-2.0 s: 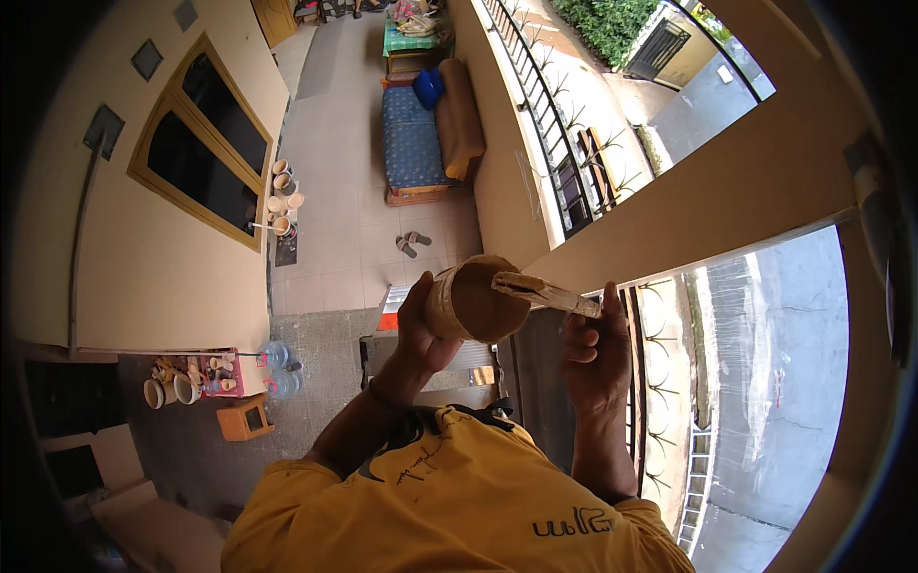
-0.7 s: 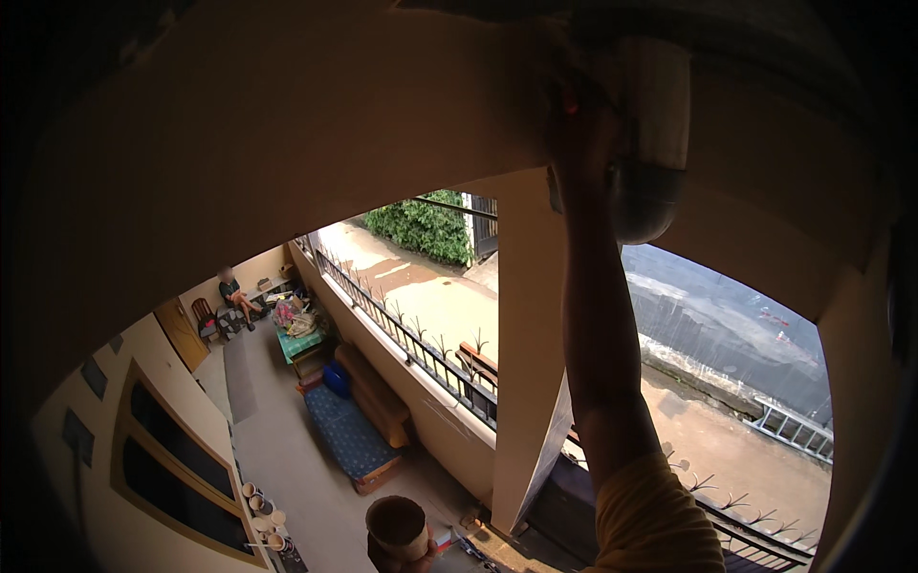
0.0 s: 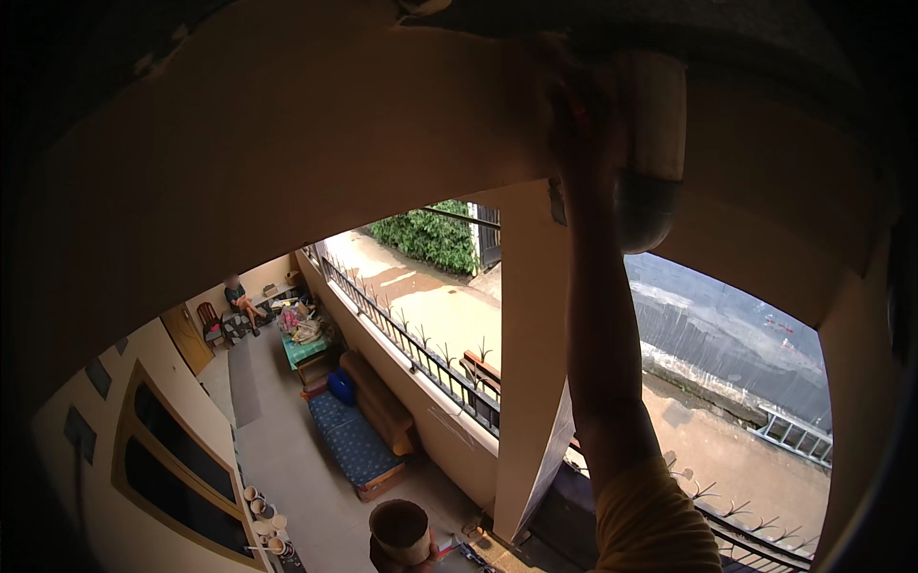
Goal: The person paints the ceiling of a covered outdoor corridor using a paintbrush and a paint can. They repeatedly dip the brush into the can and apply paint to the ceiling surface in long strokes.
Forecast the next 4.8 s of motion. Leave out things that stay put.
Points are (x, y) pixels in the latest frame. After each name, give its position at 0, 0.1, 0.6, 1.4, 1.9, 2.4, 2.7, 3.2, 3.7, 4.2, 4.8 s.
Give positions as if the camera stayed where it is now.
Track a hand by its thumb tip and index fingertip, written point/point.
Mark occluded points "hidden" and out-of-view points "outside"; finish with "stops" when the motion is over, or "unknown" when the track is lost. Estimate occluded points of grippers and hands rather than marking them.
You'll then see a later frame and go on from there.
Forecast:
paintbrush with red-tipped handle: (571, 83) (567, 78) (557, 64) (563, 96) (547, 163) (557, 199) (607, 233) (610, 152) (570, 215) (583, 189) (596, 115)
left hand: (382, 533)/(401, 514) (378, 533)/(399, 514) (368, 533)/(396, 517) (372, 536)/(395, 518) (405, 543)/(405, 520) (371, 535)/(402, 522) stops
right hand: (550, 86)/(556, 61) (546, 75)/(554, 55) (537, 67)/(544, 51) (544, 112)/(553, 96) (537, 168)/(543, 140) (558, 206)/(571, 185) (610, 231)/(627, 220) (593, 160)/(608, 146) (564, 213)/(576, 199) (573, 189)/(585, 177) (558, 123)/(571, 108)

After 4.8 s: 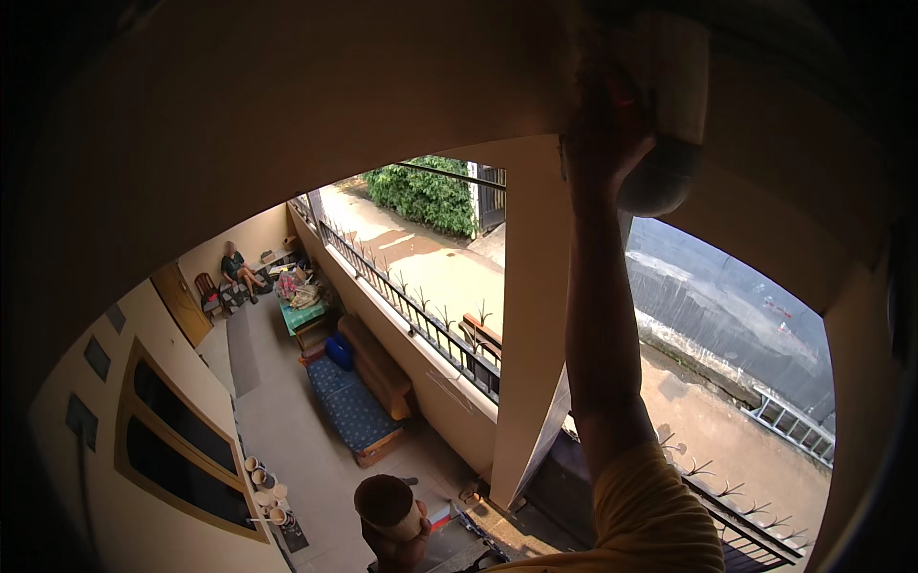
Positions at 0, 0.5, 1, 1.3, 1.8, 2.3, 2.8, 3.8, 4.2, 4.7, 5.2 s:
paint can: (387, 506) (382, 508) (429, 494) (469, 491) (443, 494) (451, 491) (439, 485) (433, 491) stops
paintbrush with red-tipped handle: (611, 72) (603, 264) (833, 315) (869, 245) (867, 216) (872, 221) hidden (867, 248) (852, 286) (849, 294) (857, 293)
left hand: (364, 509)/(394, 496) (370, 508)/(394, 495) (422, 493)/(445, 484) (445, 493)/(483, 478) (434, 490)/(459, 484) (439, 488)/(466, 483) (428, 484)/(450, 479) (419, 487)/(440, 480) (429, 494)/(446, 485) (417, 489)/(436, 481) (419, 491)/(438, 482)
right hand: (571, 77)/(585, 63) (644, 339)/(656, 282) (841, 339)/(847, 329) (856, 251)/(863, 245) (856, 218)/(860, 210) (855, 233)/(857, 223) (871, 183)/(873, 176) (841, 258)/(846, 254) (838, 287)/(845, 284) (839, 297)/(846, 291) (844, 290)/(851, 283)

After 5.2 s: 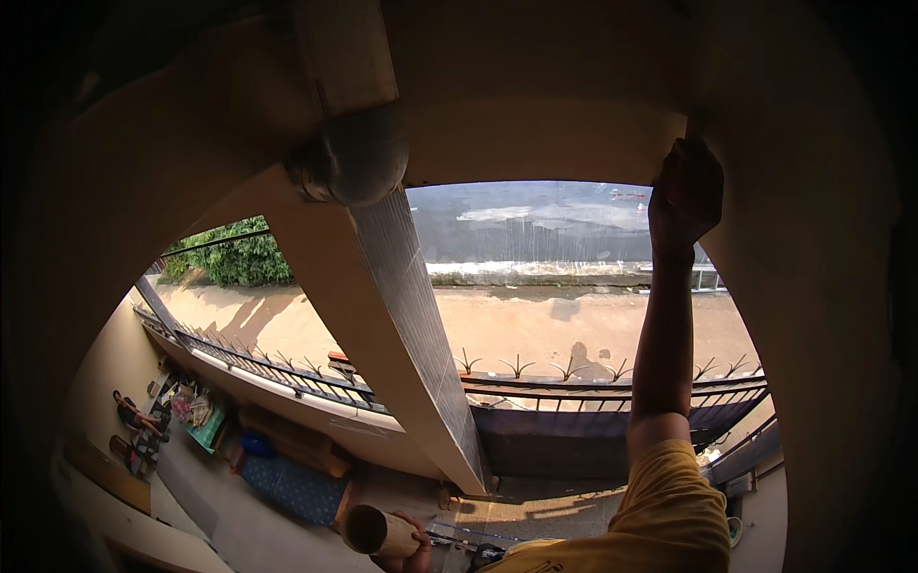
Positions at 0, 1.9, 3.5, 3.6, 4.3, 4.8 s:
paint can: (377, 531) outside hidden (372, 538) (369, 532) (378, 539)
paintbrush with red-tipped handle: (683, 143) (499, 431) hidden hidden (450, 493) (574, 241)
left hand: (373, 537)/(382, 520) (385, 571)/(394, 549) (375, 535)/(387, 515) (373, 533)/(386, 513) (369, 528)/(386, 506) (370, 540)/(392, 516)
right hand: (664, 149)/(670, 137) (498, 451)/(493, 439) (426, 548)/(407, 539) (428, 550)/(409, 539) (459, 511)/(447, 501) (611, 264)/(605, 248)

